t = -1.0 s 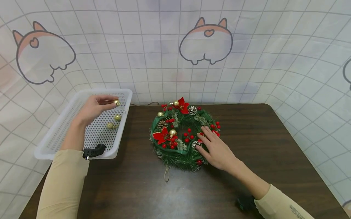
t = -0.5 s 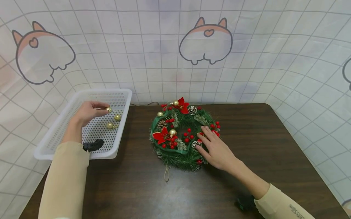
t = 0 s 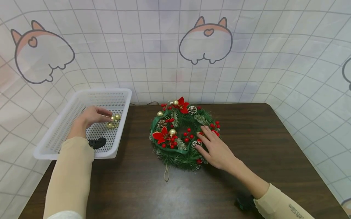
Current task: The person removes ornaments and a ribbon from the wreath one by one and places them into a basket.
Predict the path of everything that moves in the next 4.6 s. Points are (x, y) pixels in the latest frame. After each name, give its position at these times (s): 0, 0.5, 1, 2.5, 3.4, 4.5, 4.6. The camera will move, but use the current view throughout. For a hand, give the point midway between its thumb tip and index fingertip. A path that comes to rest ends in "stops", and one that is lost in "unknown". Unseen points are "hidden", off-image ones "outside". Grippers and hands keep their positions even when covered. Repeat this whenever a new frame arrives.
left hand: (114, 117) (119, 108) (137, 105) (173, 131) (169, 132) (178, 135) (178, 134)

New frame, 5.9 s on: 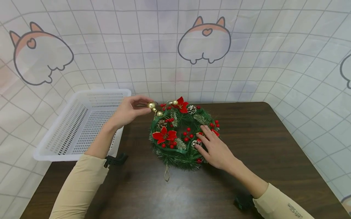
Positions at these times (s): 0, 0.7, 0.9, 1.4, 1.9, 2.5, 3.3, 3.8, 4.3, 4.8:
gold ball ornament: (151, 106) (124, 96) (118, 96) (111, 100) (112, 111) (113, 117) stops
left hand: (153, 107) (126, 97) (121, 96) (114, 101) (115, 110) (114, 115) (123, 100) (136, 93) (151, 98) (157, 102)

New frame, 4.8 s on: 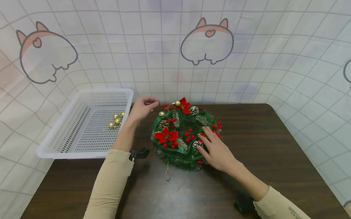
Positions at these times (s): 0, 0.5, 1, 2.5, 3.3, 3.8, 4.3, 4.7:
gold ball ornament: (162, 114) (162, 114) (162, 114) (172, 114) (160, 104) (147, 100) (133, 97) (121, 97)
left hand: (159, 103) (162, 109) (163, 113) (172, 114) (162, 104) (149, 100) (135, 97) (124, 98)

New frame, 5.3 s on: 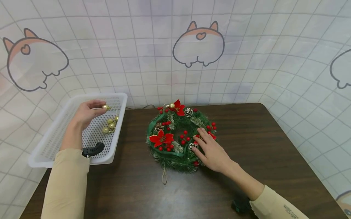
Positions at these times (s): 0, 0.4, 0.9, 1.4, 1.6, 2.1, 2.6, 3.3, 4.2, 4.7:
gold ball ornament: (105, 107) (105, 111) (110, 115) (114, 117) stops
gold ball ornament: (172, 106) (172, 106) (172, 106) (172, 106) (172, 106) (172, 106) (172, 106) (172, 106) (173, 105) (167, 100)
left hand: (109, 107) (109, 110) (113, 114) (114, 113) (117, 108) (131, 98) (151, 99) (170, 105) (174, 105) (169, 100)

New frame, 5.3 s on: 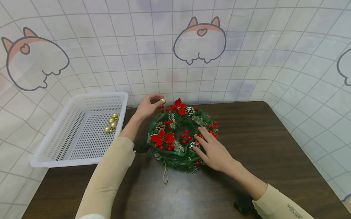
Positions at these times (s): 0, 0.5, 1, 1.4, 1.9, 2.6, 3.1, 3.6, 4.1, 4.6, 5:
gold ball ornament: (163, 101) (159, 100) (154, 100) (148, 97) (139, 99) (117, 99) (111, 106) (115, 117) stops
left hand: (164, 99) (160, 99) (155, 99) (150, 97) (141, 98) (119, 98) (114, 105) (117, 116) (120, 112) (126, 105) (134, 111)

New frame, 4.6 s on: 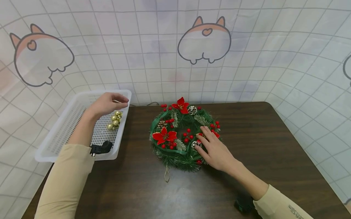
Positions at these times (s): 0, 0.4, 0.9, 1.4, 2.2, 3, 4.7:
green ribbon: (156, 143) (156, 143) (156, 143) (156, 143) (154, 141) (147, 134) (107, 104)
left hand: (130, 104) (137, 109) (146, 124) (150, 134) (155, 137) (149, 133) (84, 85)

